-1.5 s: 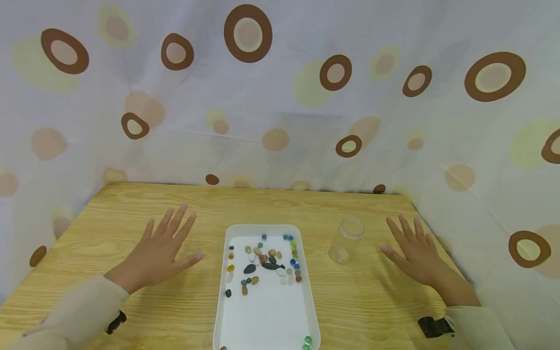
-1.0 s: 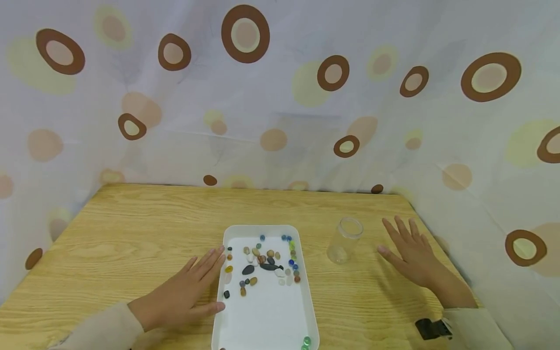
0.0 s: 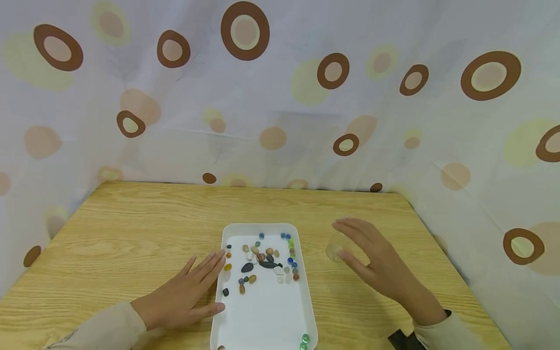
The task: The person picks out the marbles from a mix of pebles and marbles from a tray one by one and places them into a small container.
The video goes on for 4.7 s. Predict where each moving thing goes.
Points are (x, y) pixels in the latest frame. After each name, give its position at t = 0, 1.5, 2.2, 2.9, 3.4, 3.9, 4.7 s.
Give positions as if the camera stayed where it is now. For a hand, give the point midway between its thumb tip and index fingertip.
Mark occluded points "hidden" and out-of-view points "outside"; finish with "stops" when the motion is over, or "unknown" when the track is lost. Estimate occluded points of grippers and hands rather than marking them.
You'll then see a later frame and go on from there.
brown marble: (220, 347) (220, 347) (235, 338) (250, 328) (311, 246) (350, 220) (351, 222)
right hand: (340, 236) (231, 341) (231, 344) (258, 324) (316, 244) (353, 219) (353, 222)

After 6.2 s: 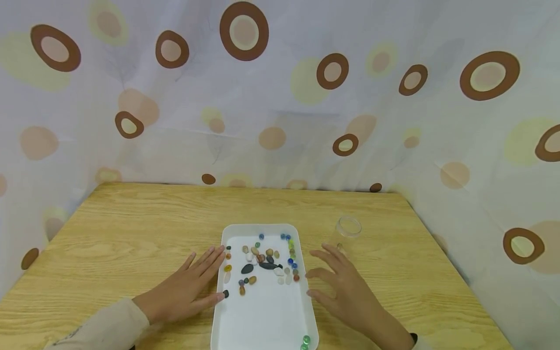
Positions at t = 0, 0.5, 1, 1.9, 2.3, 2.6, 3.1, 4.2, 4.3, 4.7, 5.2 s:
green glass marble: (306, 339) (306, 339) (306, 339) (305, 346) (305, 322) (305, 308) (305, 281) (355, 224) stops
right hand: (314, 281) (306, 320) (308, 324) (307, 331) (311, 335) (313, 332) (310, 281) (357, 223) stops

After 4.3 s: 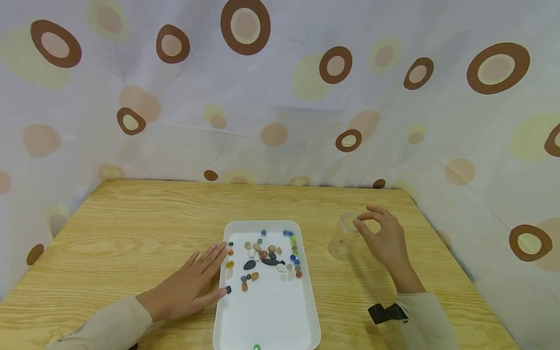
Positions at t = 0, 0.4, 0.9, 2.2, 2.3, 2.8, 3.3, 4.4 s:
green glass marble: (357, 221) (356, 220) (356, 220) (336, 252) stops
green glass marble: (257, 347) (257, 347) (257, 347) (257, 347) (257, 347) (257, 347) (256, 349) (321, 241)
right hand: (359, 220) (359, 219) (358, 219) (270, 328) (268, 334) (263, 342) (263, 342) (327, 243)

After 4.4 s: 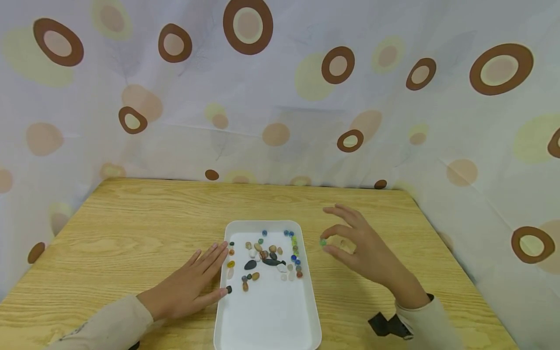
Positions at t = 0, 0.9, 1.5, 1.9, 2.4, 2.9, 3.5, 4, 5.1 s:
green glass marble: (323, 242) (359, 220) (358, 221) (334, 246) stops
right hand: (329, 243) (362, 220) (362, 221) (361, 221) (359, 218) (327, 237) (304, 273) stops

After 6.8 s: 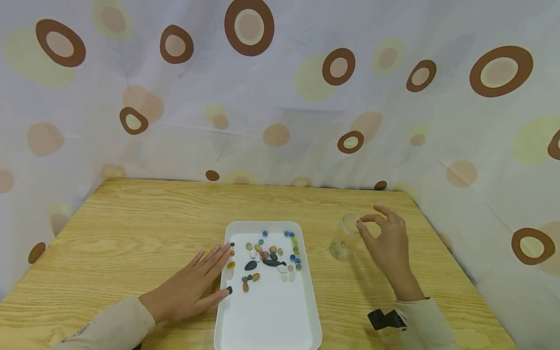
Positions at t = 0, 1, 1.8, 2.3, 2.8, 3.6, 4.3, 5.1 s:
reddish orange marble: (360, 222) (348, 250) stops

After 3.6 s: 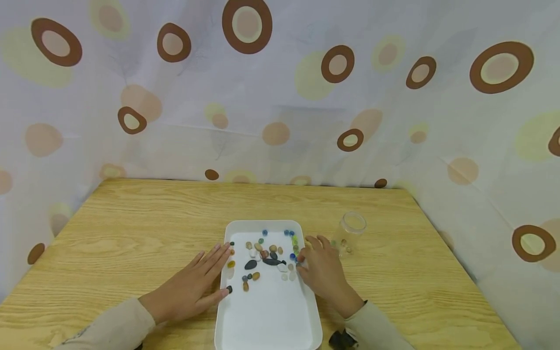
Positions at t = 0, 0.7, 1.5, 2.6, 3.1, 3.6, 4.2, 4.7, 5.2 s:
gray glass marble: (299, 264) (299, 264) (302, 257) (358, 221) (360, 220) (360, 221) (348, 246) (348, 246) hidden
right hand: (305, 263) (304, 263) (308, 256) (361, 221) (364, 221) (363, 221) (362, 221) (362, 219) (340, 223)

